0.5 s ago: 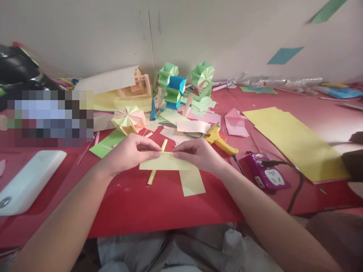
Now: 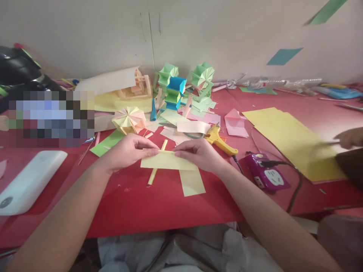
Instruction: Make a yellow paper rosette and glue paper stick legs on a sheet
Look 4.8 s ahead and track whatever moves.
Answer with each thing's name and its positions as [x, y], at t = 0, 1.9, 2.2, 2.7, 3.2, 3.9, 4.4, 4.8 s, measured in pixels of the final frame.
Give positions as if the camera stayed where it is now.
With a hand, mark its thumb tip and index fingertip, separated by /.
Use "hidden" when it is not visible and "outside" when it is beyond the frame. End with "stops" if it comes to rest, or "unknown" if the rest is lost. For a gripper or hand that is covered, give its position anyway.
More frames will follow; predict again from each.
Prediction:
pale yellow paper piece: [167, 160] [163, 161] [164, 158] [170, 160] [171, 161] [171, 153] [172, 154] [171, 157]
right hand: [174, 154]/[172, 154] [180, 151]/[179, 158] [179, 151]/[178, 156] [176, 151]/[175, 154] [178, 152]/[175, 153] [181, 145]/[179, 145] [179, 146]/[177, 146] [174, 149]/[171, 149]

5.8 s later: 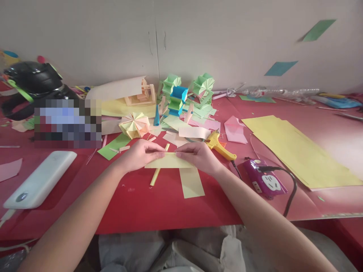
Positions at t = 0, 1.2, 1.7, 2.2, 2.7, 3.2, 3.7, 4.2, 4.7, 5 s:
pale yellow paper piece: [171, 160] [172, 156] [172, 155] [173, 154] [173, 153] [173, 152] [173, 156] [178, 155] [180, 158] [179, 159]
left hand: [168, 155]/[167, 154] [166, 151]/[165, 149] [168, 151]/[166, 149] [168, 151]/[168, 147] [169, 150]/[167, 148] [168, 151]/[167, 148] [169, 157]/[168, 154] [179, 163]/[176, 159] [182, 162]/[177, 155] [183, 165]/[175, 159]
right hand: [175, 154]/[174, 155] [180, 151]/[178, 149] [178, 150]/[177, 151] [178, 152]/[178, 151] [179, 149]/[178, 151] [179, 149]/[178, 150] [178, 151]/[179, 146] [181, 142]/[180, 144] stops

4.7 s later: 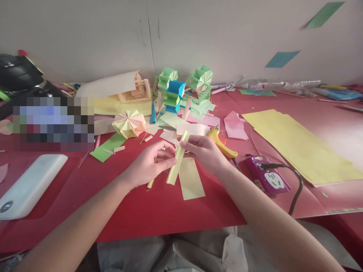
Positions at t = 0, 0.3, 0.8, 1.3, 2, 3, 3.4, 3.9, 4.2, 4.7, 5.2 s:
pale yellow paper piece: [178, 158] [177, 159] [176, 159] [174, 167] [174, 176] [176, 174] stops
yellow hot glue gun: [216, 139] [216, 139] [216, 139] [216, 139] [216, 139] [215, 141] [224, 136] [197, 150] [196, 150] [197, 153] [200, 162]
left hand: [180, 162]/[174, 155] [181, 165]/[172, 159] [182, 167]/[170, 161] [174, 185]/[173, 147] [173, 192]/[174, 149] [178, 191]/[179, 149] [179, 193]/[177, 146] [178, 193]/[176, 147] unknown
right hand: [179, 141]/[179, 145] [178, 143]/[178, 145] [177, 145]/[176, 144] [169, 153]/[172, 150] [172, 156]/[170, 146] [221, 152]/[220, 147] [217, 145]/[222, 146] [190, 159]/[189, 155] [187, 160]/[185, 151] [187, 164]/[186, 157] [188, 173]/[191, 169]

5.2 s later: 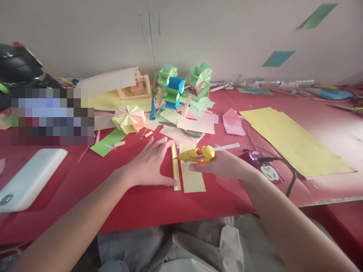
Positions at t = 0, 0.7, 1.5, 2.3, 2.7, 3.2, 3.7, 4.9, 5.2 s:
yellow hot glue gun: [200, 155] [204, 169] hidden [228, 129] stops
right hand: [188, 166]/[190, 163] [195, 182]/[198, 177] unknown

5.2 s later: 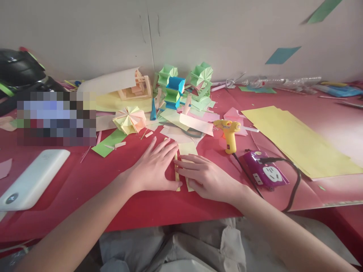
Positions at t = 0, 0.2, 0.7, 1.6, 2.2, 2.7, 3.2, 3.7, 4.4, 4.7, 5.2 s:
pale yellow paper rectangle: [189, 152] [189, 152] [189, 152] [193, 168] [194, 170] [193, 170] [193, 166] [193, 165] [193, 166] [190, 166] [189, 161]
left hand: [183, 185]/[181, 147] [181, 186]/[180, 147] [183, 185]/[182, 147] [183, 184]/[180, 147] [184, 186]/[181, 147] [184, 187]/[181, 147] [183, 188]/[180, 146] [182, 190]/[180, 145] [182, 189]/[179, 143] [182, 189]/[180, 143] [182, 182]/[180, 140]
right hand: [190, 176]/[175, 175] [191, 176]/[174, 175] [190, 176]/[174, 175] [186, 143]/[181, 144] [186, 148]/[181, 149] [179, 150]/[190, 156] [187, 150]/[187, 143] [185, 152]/[188, 144] [187, 149]/[185, 144] [185, 151]/[189, 145] [187, 140]/[185, 138]

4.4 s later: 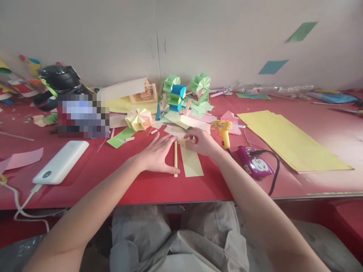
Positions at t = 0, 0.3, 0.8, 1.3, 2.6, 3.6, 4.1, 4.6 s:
pale yellow paper rectangle: [191, 159] [189, 159] [188, 154] [192, 153] [177, 140] stops
left hand: [181, 174]/[180, 138] [181, 174]/[180, 138] [181, 168]/[180, 135] [181, 142]/[179, 133] [173, 133]/[173, 133] [174, 134]/[173, 132] [178, 137]/[176, 135] [175, 137]/[173, 135]
right hand: [187, 143]/[185, 140] [184, 145]/[189, 141] [186, 136]/[184, 134] [181, 133]/[183, 130] [182, 133]/[182, 136] [181, 135]/[181, 135] stops

